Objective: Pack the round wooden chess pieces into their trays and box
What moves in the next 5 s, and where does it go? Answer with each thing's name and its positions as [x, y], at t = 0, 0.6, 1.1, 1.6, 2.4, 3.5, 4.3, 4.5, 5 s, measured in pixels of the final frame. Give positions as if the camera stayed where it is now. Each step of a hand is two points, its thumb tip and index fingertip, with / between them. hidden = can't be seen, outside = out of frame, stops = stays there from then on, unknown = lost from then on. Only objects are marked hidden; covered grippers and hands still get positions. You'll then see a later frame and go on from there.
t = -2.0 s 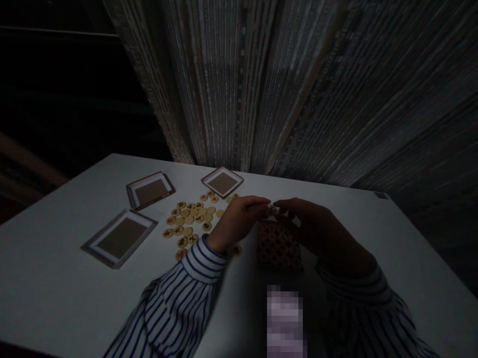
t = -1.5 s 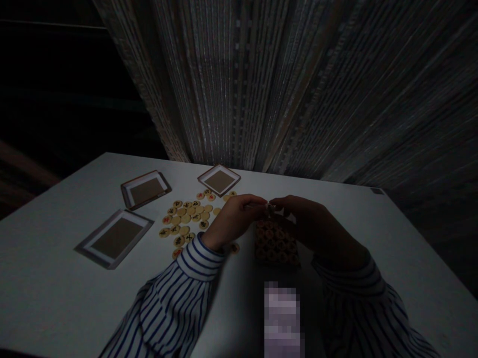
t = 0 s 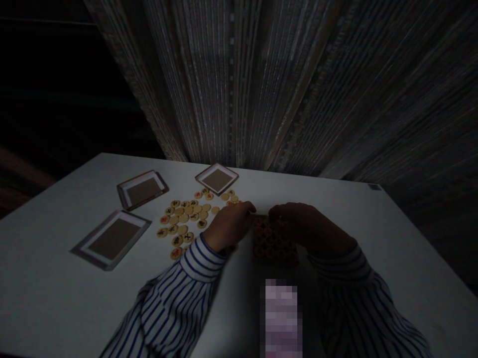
right hand: [275, 224]/[272, 220] [273, 227]/[269, 224] [272, 226]/[272, 227] [271, 227]/[271, 229] [273, 229]/[271, 230] [273, 228]/[272, 231] [272, 229]/[270, 231] [272, 228]/[271, 231] [273, 227]/[270, 227]

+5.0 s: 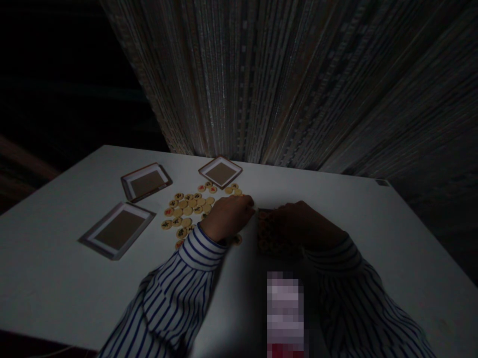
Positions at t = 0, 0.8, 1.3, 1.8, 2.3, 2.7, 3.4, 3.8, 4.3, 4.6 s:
round wooden chess piece: [238, 240] [238, 240] [238, 240] [238, 240] [238, 240] [238, 240] [237, 235] [236, 228] [238, 225] [244, 224]
left hand: [253, 211]/[252, 207] [244, 193]/[244, 196] [246, 197]/[244, 198] [228, 213]/[228, 213] [226, 221]/[229, 221] [235, 248]/[237, 232] [236, 242]/[239, 231] [237, 234]/[240, 223] [239, 231]/[239, 220] [245, 230]/[245, 219]
right hand: [278, 221]/[274, 221] [291, 201]/[269, 194] [285, 206]/[275, 202] [283, 208]/[282, 213] [275, 211]/[273, 212] [271, 213]/[269, 215] [267, 218]/[264, 217] [266, 217]/[264, 216] [266, 219]/[263, 217] [266, 219]/[262, 222]

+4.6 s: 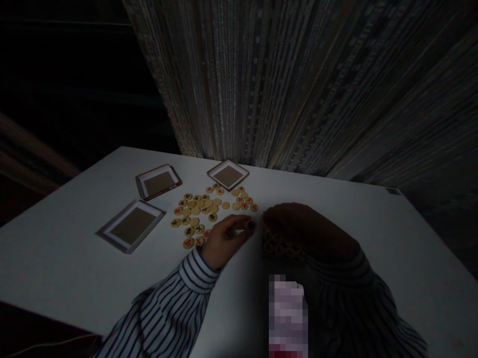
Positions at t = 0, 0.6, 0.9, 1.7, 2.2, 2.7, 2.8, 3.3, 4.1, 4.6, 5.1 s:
round wooden chess piece: [250, 226] [254, 222] [255, 221] [270, 211] [268, 212] [266, 214] [266, 216] hidden hidden hidden hidden
left hand: [251, 231]/[251, 221] [257, 230]/[253, 218] [259, 230]/[254, 219] [267, 214]/[267, 206] [264, 214]/[263, 210] [265, 216]/[265, 213] [264, 215]/[265, 214] [260, 215]/[262, 214] [259, 219]/[264, 215] stops
right hand: [272, 222]/[268, 224] [262, 226]/[256, 224] [264, 225]/[257, 222] [273, 214]/[271, 216] [272, 217]/[267, 215] [272, 220]/[268, 217] [272, 220]/[270, 218] [276, 221]/[274, 220] [271, 221]/[271, 221] stops

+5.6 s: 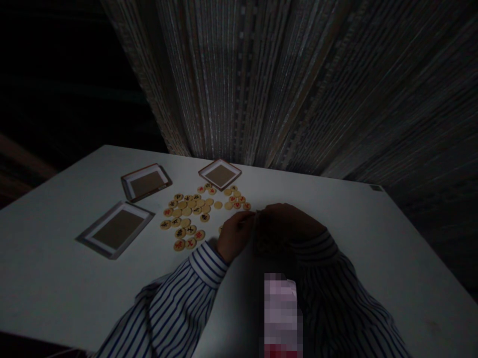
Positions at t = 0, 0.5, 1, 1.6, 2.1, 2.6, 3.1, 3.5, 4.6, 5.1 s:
round wooden chess piece: hidden hidden hidden [231, 224] [231, 224] [231, 224] [231, 221] [233, 216] [239, 217] [246, 217]
left hand: [253, 219]/[256, 215] [252, 219]/[256, 215] [252, 218]/[256, 215] [231, 201]/[233, 198] [226, 207]/[224, 206] [236, 229]/[231, 216] [232, 226]/[233, 215] [234, 221]/[235, 211] [246, 221]/[242, 216] [246, 218]/[244, 217]
right hand: [263, 221]/[262, 221] [264, 221]/[262, 222] [265, 221]/[262, 221] [273, 210]/[274, 213] [267, 204]/[269, 208] [263, 208]/[265, 211] [263, 211]/[263, 213] [263, 211]/[264, 213] [260, 211]/[262, 214] [257, 220]/[251, 218]

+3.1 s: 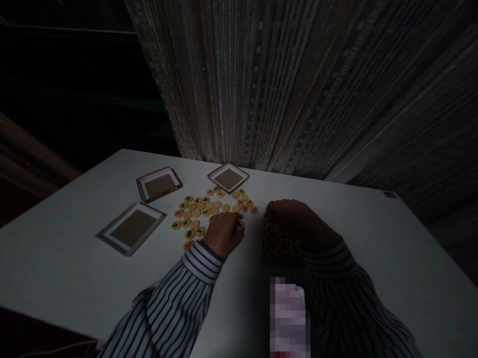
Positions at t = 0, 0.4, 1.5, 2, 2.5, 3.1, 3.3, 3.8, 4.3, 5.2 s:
round wooden chess piece: [240, 224] [242, 219] [248, 219] [254, 220] [257, 220] [260, 222] [262, 222] hidden hidden hidden
left hand: [240, 229]/[241, 218] [242, 224]/[244, 214] [254, 224]/[250, 219] [254, 221]/[252, 220] [253, 220]/[252, 218] [257, 223]/[257, 220] [258, 225]/[258, 220] [259, 236]/[262, 226] stops
right hand: [271, 214]/[271, 217] [271, 215]/[272, 217] [268, 215]/[270, 218] [265, 224]/[259, 221] unknown

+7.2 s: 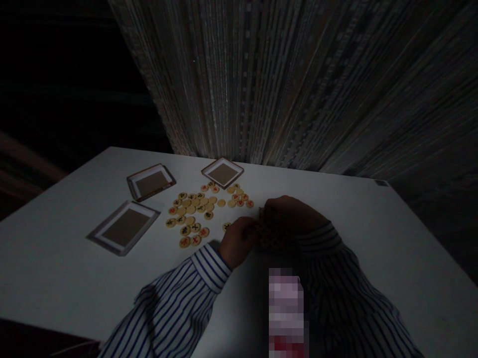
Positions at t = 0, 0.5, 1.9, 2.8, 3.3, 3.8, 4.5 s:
left hand: [256, 231]/[259, 225] [256, 233]/[261, 229] [260, 236]/[265, 229] [263, 246]/[266, 241] stops
right hand: [270, 212]/[270, 213] [279, 223]/[276, 221] [276, 257]/[268, 250] [284, 250]/[280, 246] [283, 250]/[280, 246] [290, 250]/[288, 247] [302, 249]/[301, 246]

